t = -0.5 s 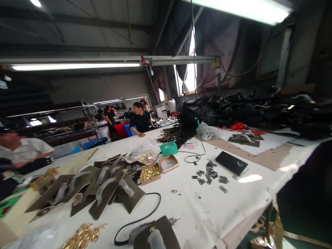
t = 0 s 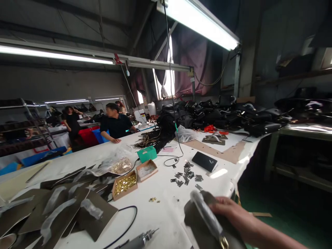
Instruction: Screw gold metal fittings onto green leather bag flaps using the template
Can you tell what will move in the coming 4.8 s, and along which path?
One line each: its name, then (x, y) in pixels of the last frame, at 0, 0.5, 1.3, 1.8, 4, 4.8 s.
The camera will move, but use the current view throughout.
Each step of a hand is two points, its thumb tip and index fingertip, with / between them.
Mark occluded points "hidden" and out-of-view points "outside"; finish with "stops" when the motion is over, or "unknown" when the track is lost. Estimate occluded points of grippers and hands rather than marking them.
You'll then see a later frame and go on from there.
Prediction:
green leather flap with wrapped handle: (95, 214) (95, 214) (92, 228) outside outside outside
right hand: (205, 200)/(206, 209) (174, 194)/(175, 195) (80, 227)/(88, 211) outside/(97, 237) outside outside

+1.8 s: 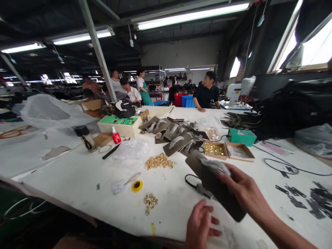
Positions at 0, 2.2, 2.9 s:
green leather flap with wrapped handle: (215, 181) (193, 242) outside
small gold metal fitting: hidden (207, 203) (233, 234)
left hand: (206, 209)/(207, 201) (191, 225)/(184, 221) (229, 246)/(223, 236)
right hand: (219, 173)/(216, 165) (211, 209)/(210, 217) (241, 244)/outside

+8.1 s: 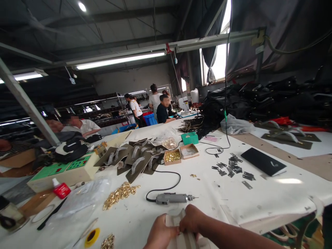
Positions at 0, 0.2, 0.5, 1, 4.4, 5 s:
green leather flap with wrapped handle: (183, 234) (182, 236) (186, 240) (187, 238) (186, 236) outside
right hand: (181, 232)/(182, 225) (181, 233)/(182, 227) (186, 232)/(184, 229) (189, 225)/(190, 226) (222, 181)/(223, 184) (204, 183)/(205, 186)

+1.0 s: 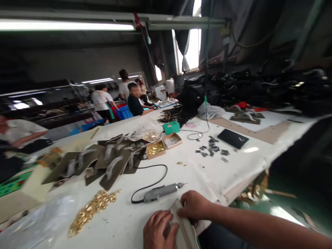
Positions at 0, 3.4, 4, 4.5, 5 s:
green leather flap with wrapped handle: (183, 229) (181, 227) (185, 248) (180, 222) (177, 219)
right hand: (183, 216)/(184, 217) (208, 164)/(208, 167) (192, 170)/(193, 172) (192, 171)/(193, 174) (191, 170)/(194, 175)

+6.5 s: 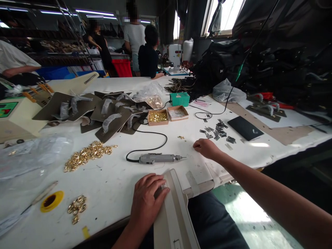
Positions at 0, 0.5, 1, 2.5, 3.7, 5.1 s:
green leather flap with wrapped handle: (173, 218) (172, 216) (173, 218) (181, 232) stops
grey electric screwdriver: (159, 158) (159, 158) (159, 158) (159, 158) (159, 158) (171, 156)
right hand: (197, 148)/(194, 149) (192, 146)/(190, 147) (191, 143)/(190, 145) (167, 185)/(168, 187) (167, 186)/(168, 186) (155, 167)/(163, 173)

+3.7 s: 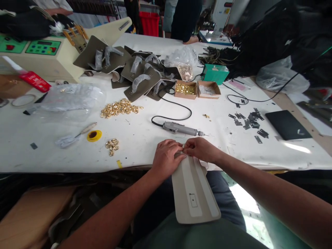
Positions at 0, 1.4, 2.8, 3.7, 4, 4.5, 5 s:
green leather flap with wrapped handle: (192, 188) (194, 187) (193, 187) (182, 149) (186, 161) (178, 192) (129, 201)
grey electric screwdriver: (182, 129) (208, 123) (204, 128) (174, 117) (180, 124) (183, 127) (183, 127)
left hand: (185, 155)/(185, 151) (186, 155)/(185, 151) (185, 153)/(186, 151) (178, 154)/(176, 138) (180, 166)/(181, 156) (146, 188)/(148, 178) (138, 215)/(135, 197)
right hand: (187, 151)/(187, 152) (187, 130)/(191, 138) (181, 138)/(188, 142) (177, 123)/(176, 118) (187, 130)/(183, 122) (199, 176)/(191, 163) (125, 180)/(129, 175)

